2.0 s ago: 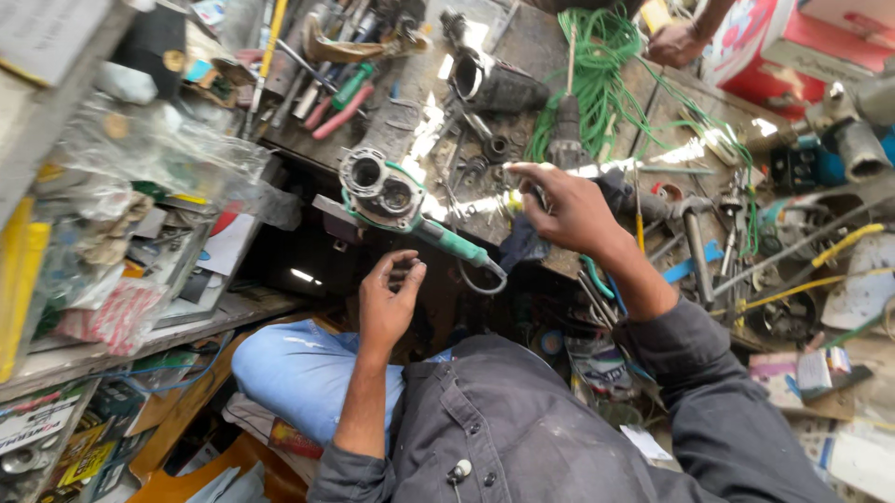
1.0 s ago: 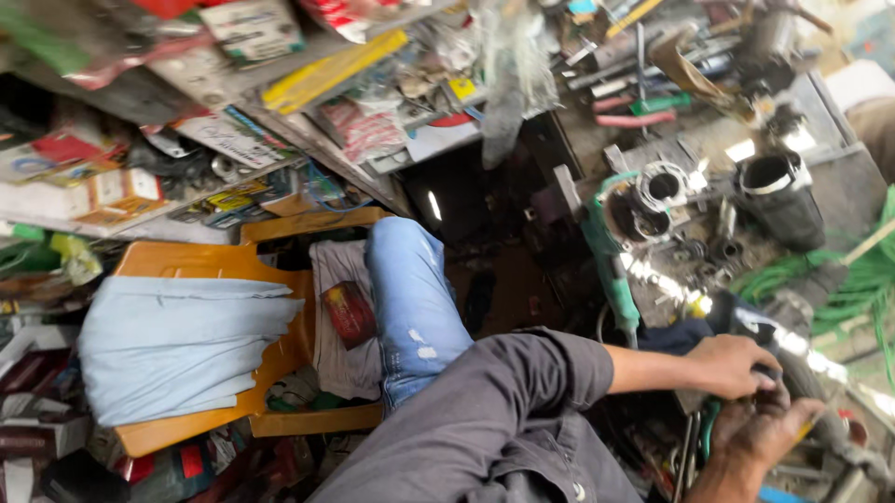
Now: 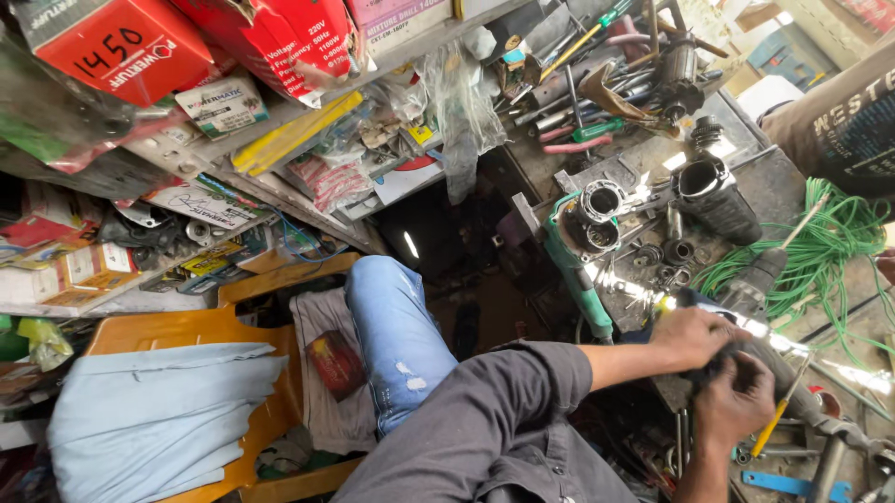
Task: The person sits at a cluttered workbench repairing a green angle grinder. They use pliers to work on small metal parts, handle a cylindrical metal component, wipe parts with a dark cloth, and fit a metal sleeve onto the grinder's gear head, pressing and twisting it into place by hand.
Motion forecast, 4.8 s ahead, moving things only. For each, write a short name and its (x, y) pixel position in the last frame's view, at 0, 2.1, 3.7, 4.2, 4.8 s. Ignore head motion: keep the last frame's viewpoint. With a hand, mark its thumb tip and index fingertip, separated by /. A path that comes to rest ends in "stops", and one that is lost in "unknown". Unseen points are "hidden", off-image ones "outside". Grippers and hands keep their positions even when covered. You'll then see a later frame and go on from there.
dark cloth: (706, 349) hidden hidden (746, 341) (746, 341)
right hand: (731, 359)/(738, 357) (542, 202)/(542, 154) (584, 179)/(598, 138) unknown

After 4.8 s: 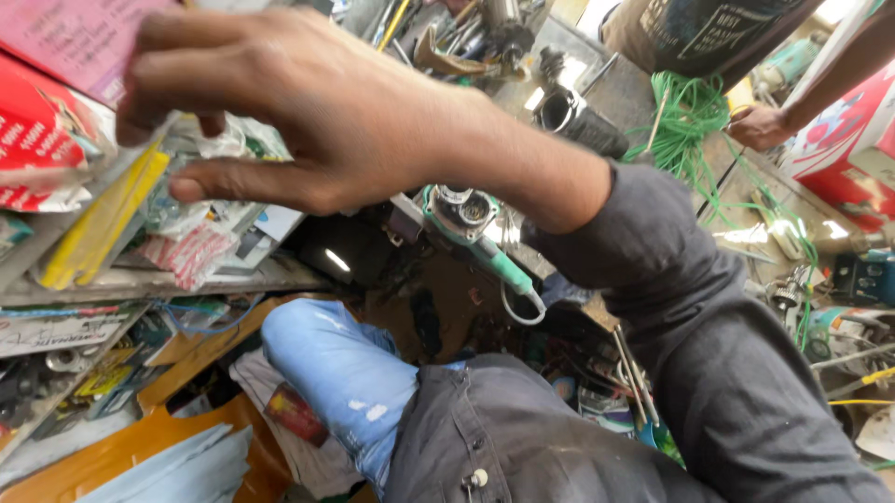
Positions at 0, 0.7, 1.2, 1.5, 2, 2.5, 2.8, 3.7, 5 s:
clear plastic blister pack: hidden (452, 298) (484, 306) (470, 298) (498, 288) (510, 288) (507, 291) (161, 326) (298, 425)
left hand: (119, 427)/outside (475, 353)/(438, 256) (490, 361)/(463, 263) (490, 353)/(439, 264) (513, 350)/(465, 257) (522, 359)/(471, 241) (508, 351)/(455, 227) (177, 363)/(119, 336) (287, 416)/(296, 414)
right hand: (200, 185)/(154, 133) (473, 322)/(469, 287) (501, 323)/(513, 274) (504, 317)/(499, 294) (523, 311)/(535, 290) (524, 337)/(516, 299) (526, 312)/(539, 297) (626, 245)/(607, 247) (658, 262)/(647, 253)

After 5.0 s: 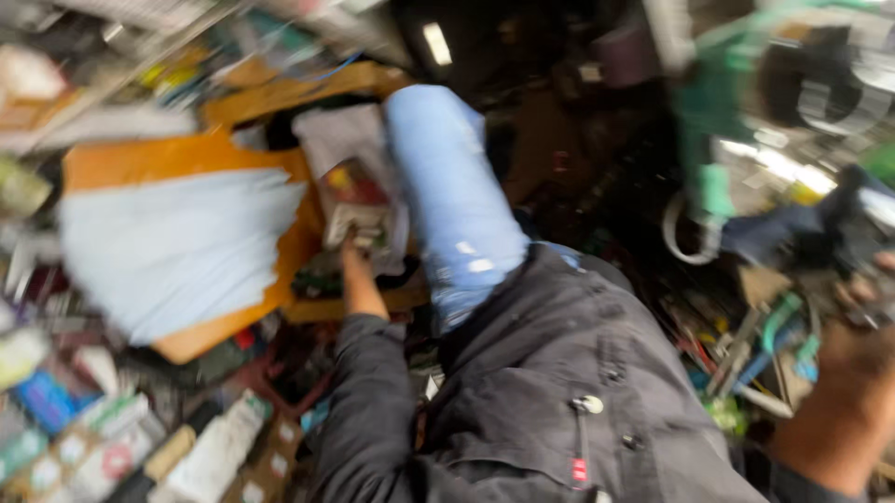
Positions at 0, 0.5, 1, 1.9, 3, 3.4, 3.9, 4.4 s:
clear plastic blister pack: (357, 214) (354, 219) (353, 198) hidden hidden hidden hidden (448, 249)
cylindrical metal piston sleeve: hidden hidden hidden (675, 255) (684, 210) (697, 256) (696, 264) (690, 257)
left hand: (350, 202)/(356, 201) (351, 225)/(338, 232) (358, 216)/(365, 219) (685, 274)/(709, 236) (692, 218)/(710, 203) (705, 248)/(716, 246) (710, 246)/(712, 259) (702, 230)/(705, 247)
right hand: outside (841, 260)/(835, 250) (827, 268)/(828, 265) (656, 270)/(694, 236) (767, 254)/(774, 252) (745, 261)/(752, 253) (751, 270)/(760, 259) (756, 268)/(753, 238)

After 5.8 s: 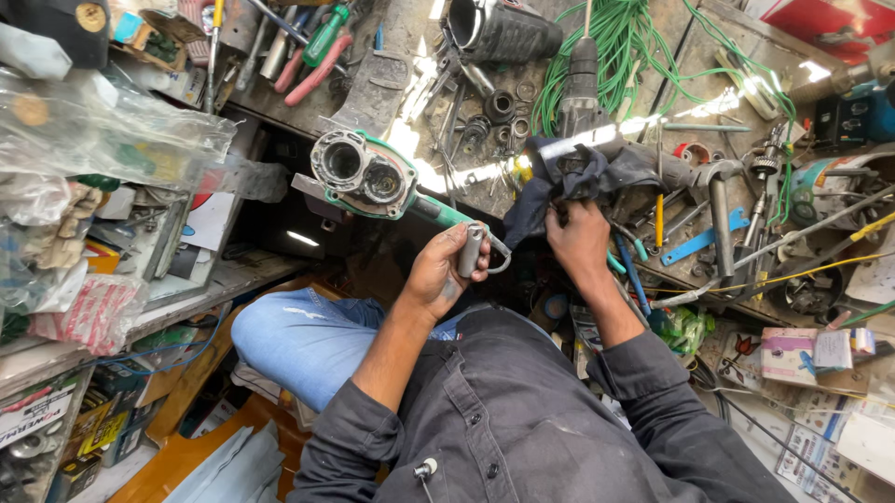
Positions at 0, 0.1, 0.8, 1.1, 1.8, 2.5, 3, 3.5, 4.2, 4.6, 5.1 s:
left hand: (460, 226)/(481, 231) (461, 225)/(481, 230) (475, 226)/(489, 224) (481, 229)/(492, 227) (490, 244)/(502, 238) (484, 238)/(503, 235) (485, 236)/(505, 237) (485, 238)/(500, 235) (477, 224)/(492, 224) (474, 228)/(489, 228) (472, 232)/(480, 225)
right hand: (551, 211)/(558, 202) (552, 213)/(561, 206) (494, 243)/(497, 229) (498, 243)/(500, 231) (501, 253)/(504, 237) (501, 252)/(504, 236) (503, 252)/(507, 237) (499, 252)/(502, 235) (488, 242)/(496, 223) (490, 249)/(492, 233) (498, 248)/(485, 234)

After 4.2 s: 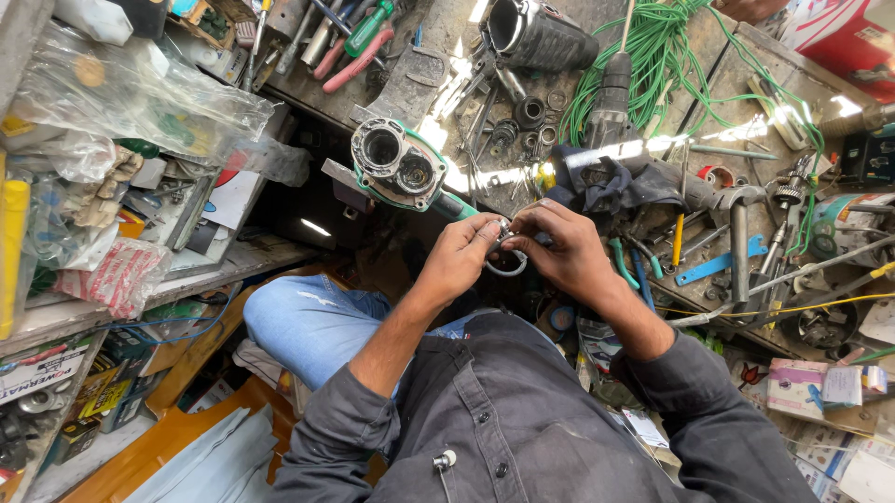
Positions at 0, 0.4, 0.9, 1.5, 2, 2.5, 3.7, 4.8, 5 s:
cylindrical metal piston sleeve: (498, 238) (496, 245) (491, 241) (485, 232) (483, 233) (455, 248) (439, 258) (452, 259) (453, 262)
crumpled yellow-brown grease pouch: hidden hidden hidden outside outside outside outside (545, 78) (548, 96)
left hand: (497, 227)/(512, 228) (494, 231)/(508, 233) (491, 235)/(499, 229) (489, 228)/(498, 219) (477, 227)/(487, 218) (453, 244)/(463, 236) (436, 256)/(447, 244) (450, 256)/(461, 246) (451, 259)/(462, 249)
right hand: (509, 246)/(518, 228) (509, 252)/(513, 237) (517, 253)/(506, 237) (507, 240)/(515, 222) (539, 190)/(537, 180) outside outside (592, 2)/outside (557, 59)/(561, 39)

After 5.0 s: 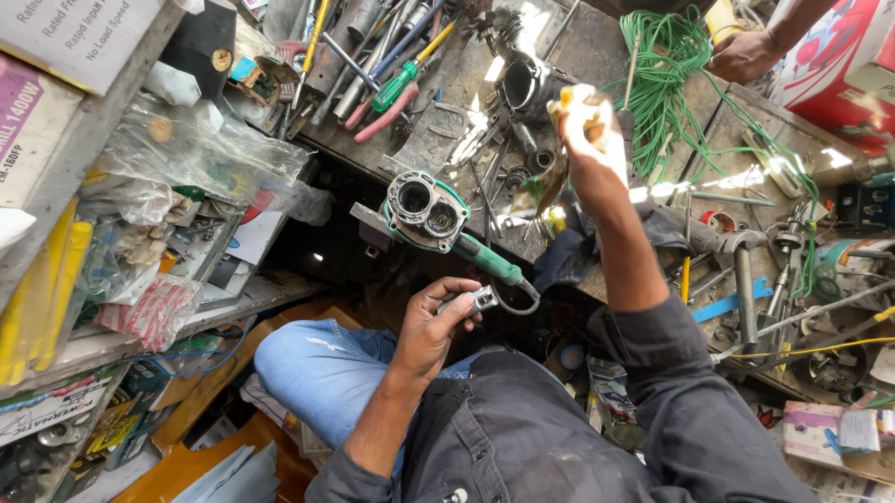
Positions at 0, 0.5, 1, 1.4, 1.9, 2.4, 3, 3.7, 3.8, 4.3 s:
cylindrical metal piston sleeve: (471, 302) (479, 303) (479, 295) (476, 298) (478, 298) (484, 294) (490, 279) stops
crumpled yellow-brown grease pouch: (562, 151) (559, 224) (562, 234) (562, 226) (567, 248) (716, 252) (695, 254) stops
left hand: (470, 299)/(480, 289) (477, 301)/(486, 291) (478, 293)/(488, 283) (476, 296)/(484, 286) (477, 295)/(485, 285) (482, 292)/(492, 283) (491, 273)/(497, 268) (490, 271)/(498, 266) (487, 272)/(497, 267) (476, 271)/(488, 267)
right hand: (568, 117)/(571, 99) (564, 176)/(553, 172) (560, 192)/(550, 185) (561, 202)/(566, 174) (583, 199)/(585, 178) (729, 197)/(768, 158) (542, 294)/(523, 270) (535, 303)/(518, 282) (534, 301)/(518, 272) (534, 308)/(531, 258)

